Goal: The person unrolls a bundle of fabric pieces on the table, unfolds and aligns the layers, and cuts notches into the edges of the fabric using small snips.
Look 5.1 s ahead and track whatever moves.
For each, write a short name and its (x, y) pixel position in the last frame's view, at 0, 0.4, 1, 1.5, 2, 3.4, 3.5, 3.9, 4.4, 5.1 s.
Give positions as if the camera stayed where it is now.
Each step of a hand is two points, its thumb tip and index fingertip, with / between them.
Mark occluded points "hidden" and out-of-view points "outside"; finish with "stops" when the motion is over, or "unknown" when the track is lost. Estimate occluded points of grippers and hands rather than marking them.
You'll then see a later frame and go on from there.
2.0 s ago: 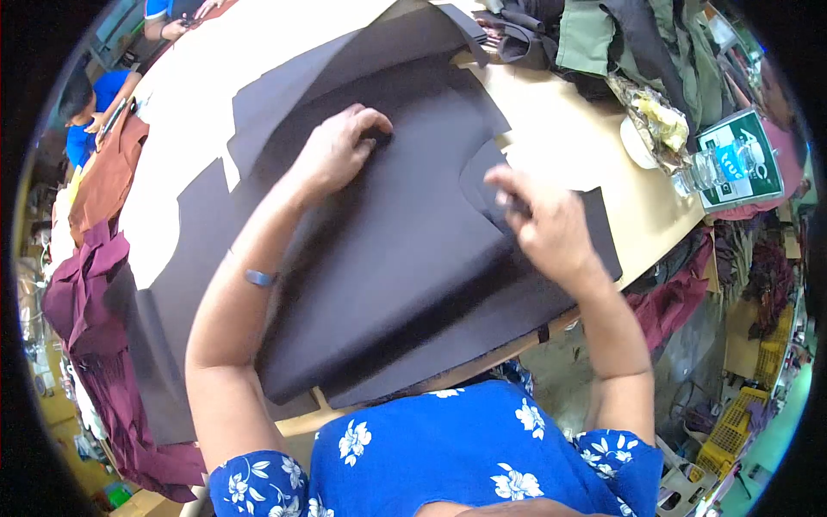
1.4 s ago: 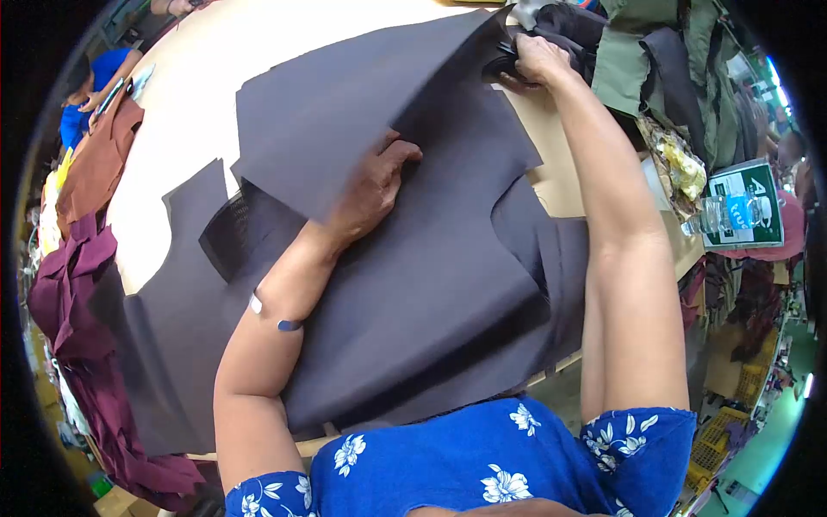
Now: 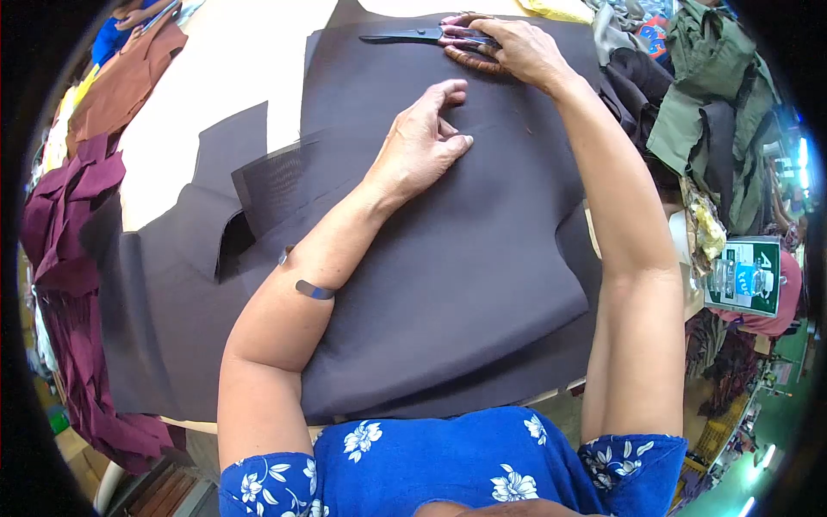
small black thread snips: hidden (614, 150) (587, 266) (564, 324) (553, 324) (552, 328) (551, 330) (562, 332) (560, 326) (556, 326)
dark gray cut fabric panel: (442, 265) (442, 265) (442, 265) (444, 256) (440, 261) (433, 252) (434, 251) (439, 247) (432, 244) (429, 242)
left hand: (466, 138)/(463, 83) (467, 140)/(480, 108) (464, 137)/(481, 121) (471, 140)/(481, 111) (470, 138)/(482, 110) (492, 139)/(500, 106) (496, 139)/(499, 108) (511, 130)/(498, 117) (497, 121)/(485, 113) (498, 124)/(481, 120)
right hand: (485, 45)/(475, 26) (556, 160)/(538, 131) outside (572, 314)/(574, 303) (563, 312)/(564, 297) (546, 321)/(565, 289) (545, 319)/(564, 288) (547, 317)/(572, 289) (543, 322)/(570, 285) (544, 313)/(563, 287)

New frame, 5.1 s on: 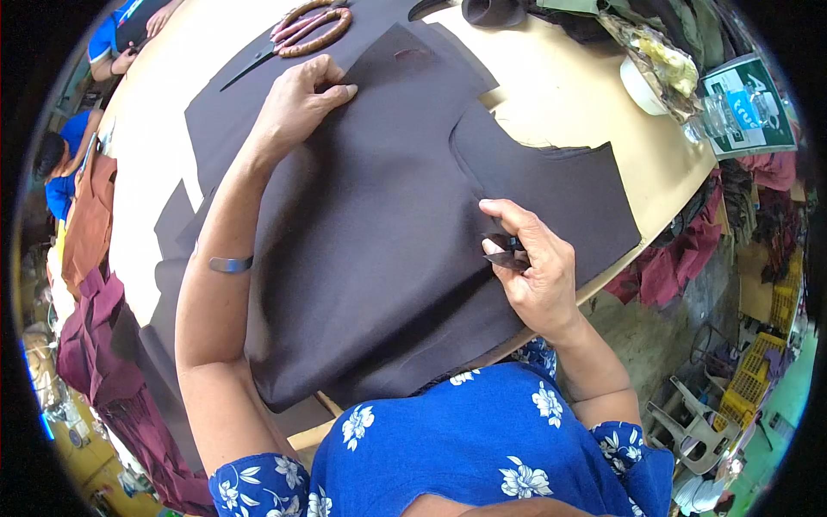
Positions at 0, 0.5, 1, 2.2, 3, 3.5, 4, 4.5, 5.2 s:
small black thread snips: (508, 252) (520, 249) (490, 250) (477, 294) (490, 293) (490, 296) (480, 300) (479, 297) (467, 303)
dark gray cut fabric panel: (368, 222) (373, 220) (359, 222) (361, 241) stops
left hand: (350, 87)/(334, 93) (363, 81)/(341, 79) (333, 94)/(344, 79) (365, 115)/(359, 86) (343, 110)/(331, 99) (349, 103)/(344, 76) (361, 94)/(338, 92) (370, 81)/(339, 87) (373, 86)/(350, 83)
right hand: (491, 243)/(489, 204) (497, 245)/(498, 196) (493, 250)/(472, 210) (482, 294)/(464, 256) (482, 289)/(469, 254) (476, 295)/(469, 255) (478, 301)/(464, 256) (477, 300)/(466, 254) (474, 294)/(456, 257)

